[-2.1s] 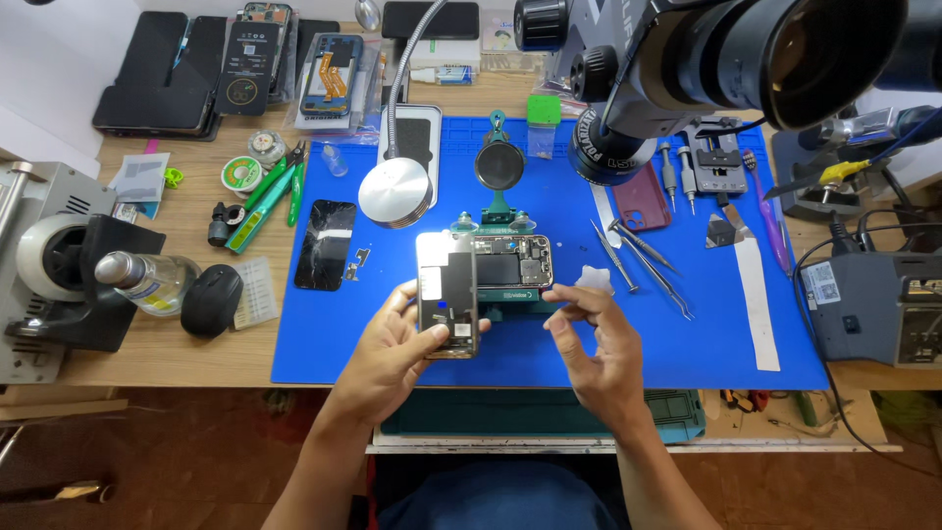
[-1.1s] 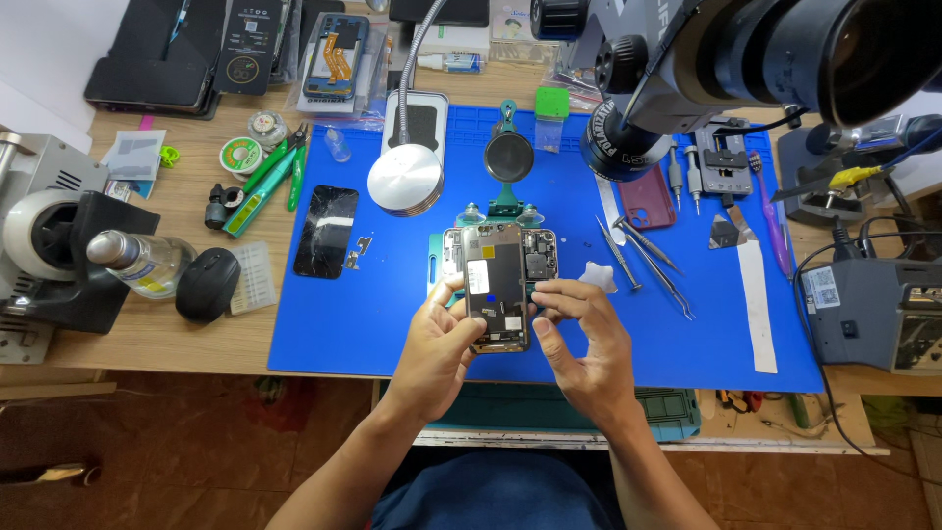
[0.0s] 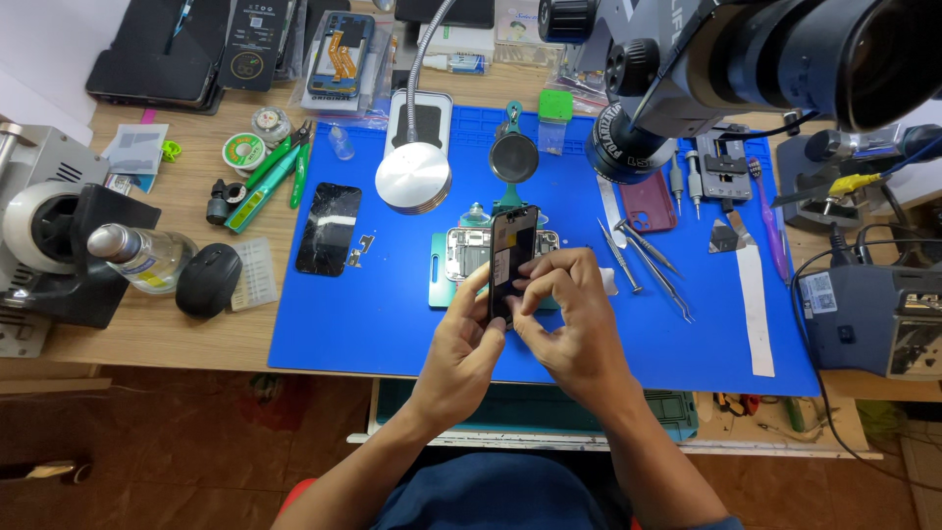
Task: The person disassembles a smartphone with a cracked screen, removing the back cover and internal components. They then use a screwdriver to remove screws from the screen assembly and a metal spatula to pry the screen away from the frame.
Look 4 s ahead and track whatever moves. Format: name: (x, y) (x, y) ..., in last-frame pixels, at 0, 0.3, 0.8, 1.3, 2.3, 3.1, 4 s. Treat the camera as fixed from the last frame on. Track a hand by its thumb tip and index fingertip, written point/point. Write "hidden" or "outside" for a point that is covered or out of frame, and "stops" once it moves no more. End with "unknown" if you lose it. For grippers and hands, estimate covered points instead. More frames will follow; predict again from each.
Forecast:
replacement phone screen with white and yellow stickers: (512, 262) (511, 261) (507, 273) (501, 272) (490, 244) (485, 244) (477, 240)
left hand: (500, 327)/(497, 259) (502, 322)/(497, 255) (493, 299)/(495, 261) (495, 290)/(490, 257) (486, 282)/(479, 223) (479, 279)/(474, 226) (473, 278)/(470, 226)
right hand: (513, 298)/(530, 311) (515, 298)/(534, 317) (511, 301)/(536, 328) (517, 300)/(506, 283) (492, 262)/(495, 264) (483, 267)/(491, 267) (487, 286)/(486, 281)

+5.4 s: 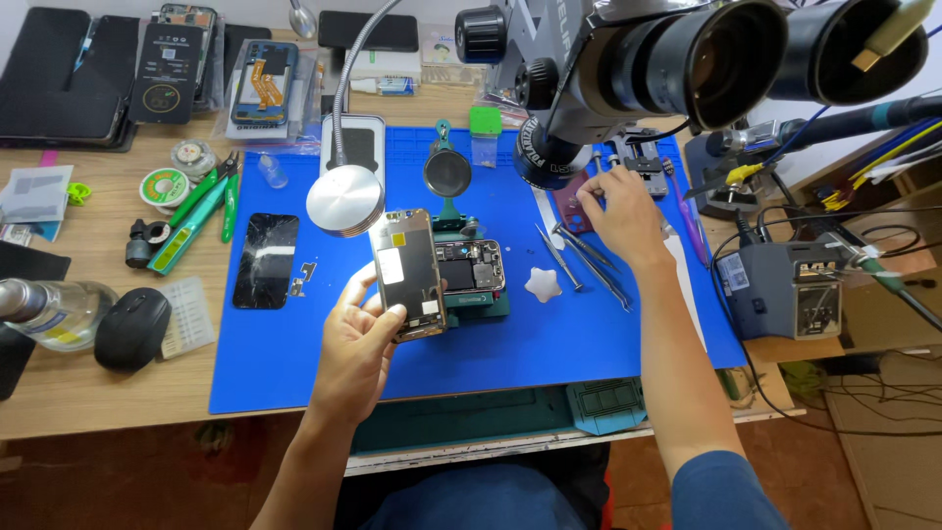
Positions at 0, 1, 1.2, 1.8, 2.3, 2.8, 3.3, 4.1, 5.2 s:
replacement phone screen with white and yellow stickers: (408, 274) (408, 273) (418, 278) (451, 324) (357, 330) (367, 354) (386, 333) (391, 345) (464, 321)
green repair fixture holding an opened phone: (453, 274) (453, 274) (453, 274) (453, 274) (448, 278) (448, 275) (455, 252) (453, 228) (453, 228)
left hand: (406, 312)/(394, 262) (409, 299)/(395, 257) (415, 294)/(405, 259) (425, 320)/(440, 290) (343, 327)/(357, 308) (352, 357)/(371, 340) (377, 336)/(393, 321) (385, 337)/(403, 331) (454, 315)/(469, 295)
right hand: (583, 195)/(587, 195) (585, 198)/(588, 212) (548, 241)/(545, 272) (506, 275)/(504, 249) (478, 331)/(506, 242) (466, 329)/(487, 230) (476, 304)/(494, 212) (530, 221)/(531, 200) (509, 175)/(518, 177)

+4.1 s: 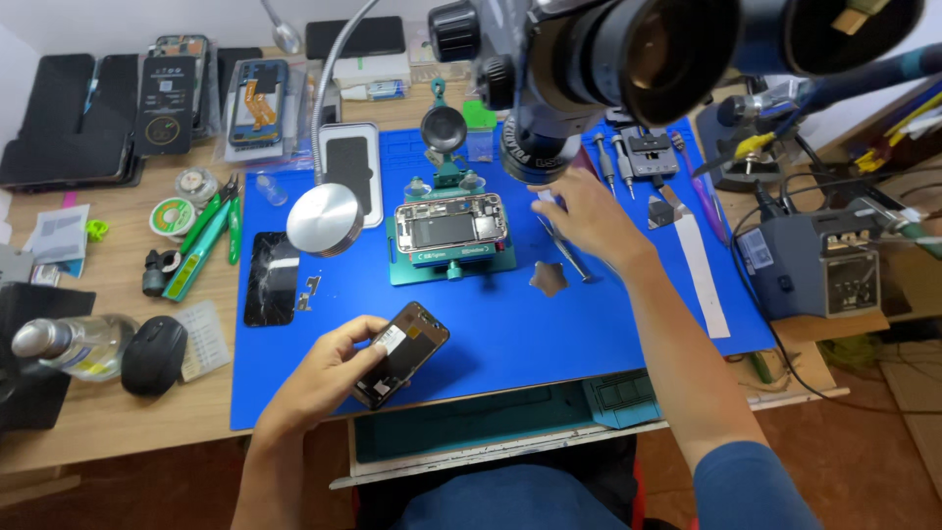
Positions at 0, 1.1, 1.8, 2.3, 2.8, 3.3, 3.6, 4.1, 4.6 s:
replacement phone screen with white and yellow stickers: (397, 355) (469, 324) (460, 321) stops
cracked black phone screen: (271, 278) (271, 278) (271, 278) (271, 269) (315, 275) (358, 250) (357, 268) (360, 275) (348, 281)
left hand: (388, 349)/(407, 340) (459, 320)/(473, 298) (373, 289)/(372, 282) (293, 273)/(249, 259) (285, 266)/(324, 248) (326, 213)/(381, 230) (334, 244)/(385, 252) (343, 255)/(396, 259) (331, 264)/(387, 259)
right hand: (531, 216)/(531, 194) (505, 171)/(516, 172) (512, 173)/(527, 170) (511, 172)/(523, 172) (527, 167)/(532, 179) (513, 166)/(519, 171) (512, 173)/(509, 169) stops

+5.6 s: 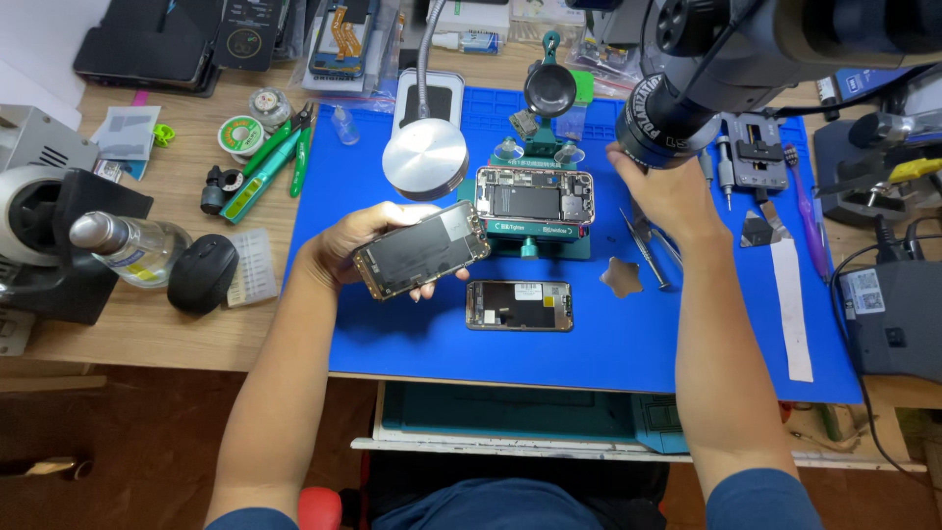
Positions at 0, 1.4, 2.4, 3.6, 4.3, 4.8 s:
replacement phone screen with white and yellow stickers: (520, 305) (520, 305) (511, 310) (396, 148) (397, 139) (397, 139)
cracked black phone screen: (422, 250) (403, 264) (337, 213) (274, 272) (427, 314) (463, 288)
left hand: (414, 223)/(473, 225) (396, 238)/(441, 243) (318, 190)/(361, 178) (255, 253)/(316, 237) (429, 296)/(458, 279) (469, 279)/(480, 258)
right hand: (614, 158)/(611, 153) (557, 268)/(589, 231) (515, 341)/(518, 287) (386, 169)/(416, 142) (509, 282)/(499, 275) (520, 313)/(515, 296)

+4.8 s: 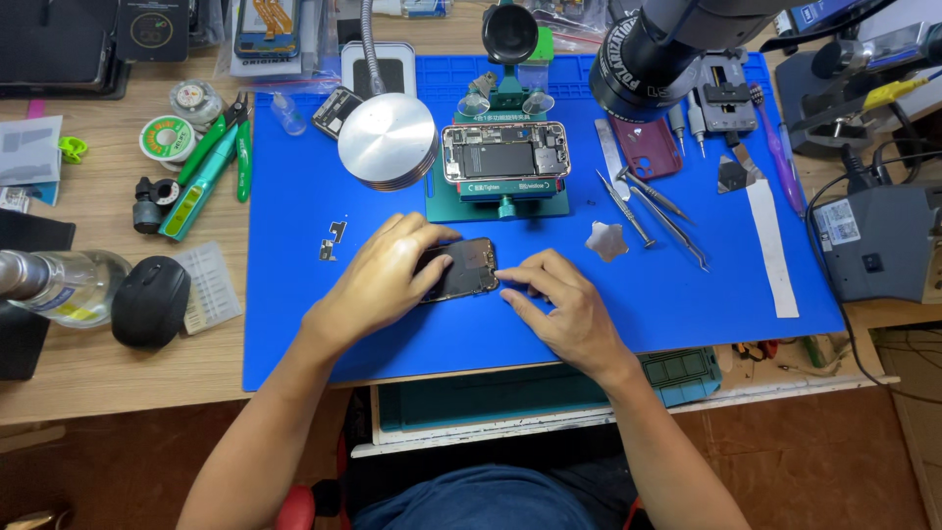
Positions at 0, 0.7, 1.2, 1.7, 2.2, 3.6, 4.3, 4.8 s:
slim silver precision screwdriver: (626, 209) (626, 209) (626, 209) (626, 209) (615, 197) (534, 284) (606, 228) (606, 228)
gray metal precision screwdriver: (655, 196) (655, 196) (655, 196) (655, 196) (655, 196) (655, 196) (651, 190) (574, 237)
left hand: (447, 263)/(455, 239) (477, 299)/(453, 241) (479, 301)/(455, 249) (478, 302)/(454, 251) (480, 302)/(458, 253) (462, 281)/(452, 275) stops
right hand: (505, 291)/(498, 274) (502, 292)/(497, 269) (504, 290)/(496, 271) (514, 281)/(505, 269) (625, 210)/(636, 209) (540, 293)/(540, 283) (660, 191)/(665, 186) (570, 250)/(617, 196)

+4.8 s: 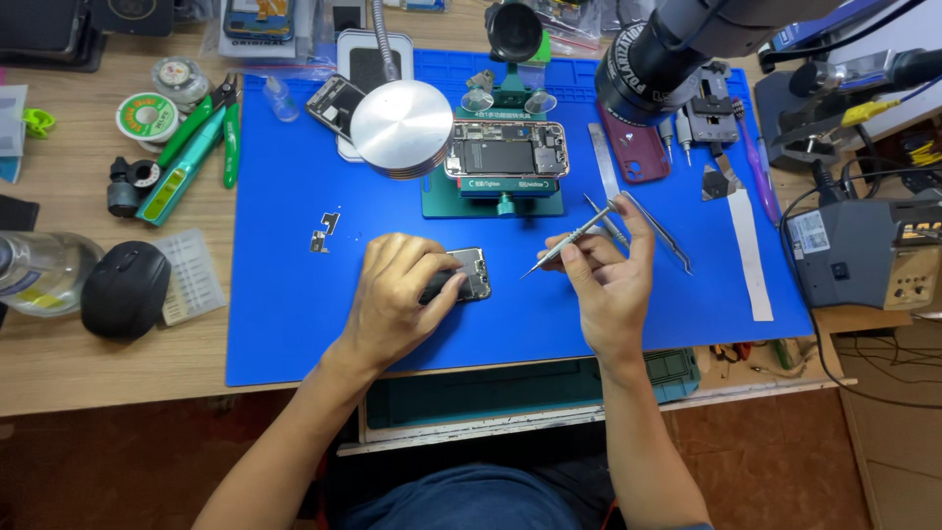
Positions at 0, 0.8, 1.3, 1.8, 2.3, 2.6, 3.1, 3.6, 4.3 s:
gray metal precision screwdriver: (574, 237) (523, 238) (497, 233) (496, 233) (488, 235) (483, 234) (486, 240) (488, 237) (503, 237)
right hand: (571, 250)/(618, 198) (519, 251)/(550, 208) (498, 246)/(516, 210) (500, 245)/(517, 212) (485, 247)/(503, 216) (489, 224)/(493, 209) (488, 230)/(482, 199) (495, 228)/(487, 203) (494, 246)/(512, 204)

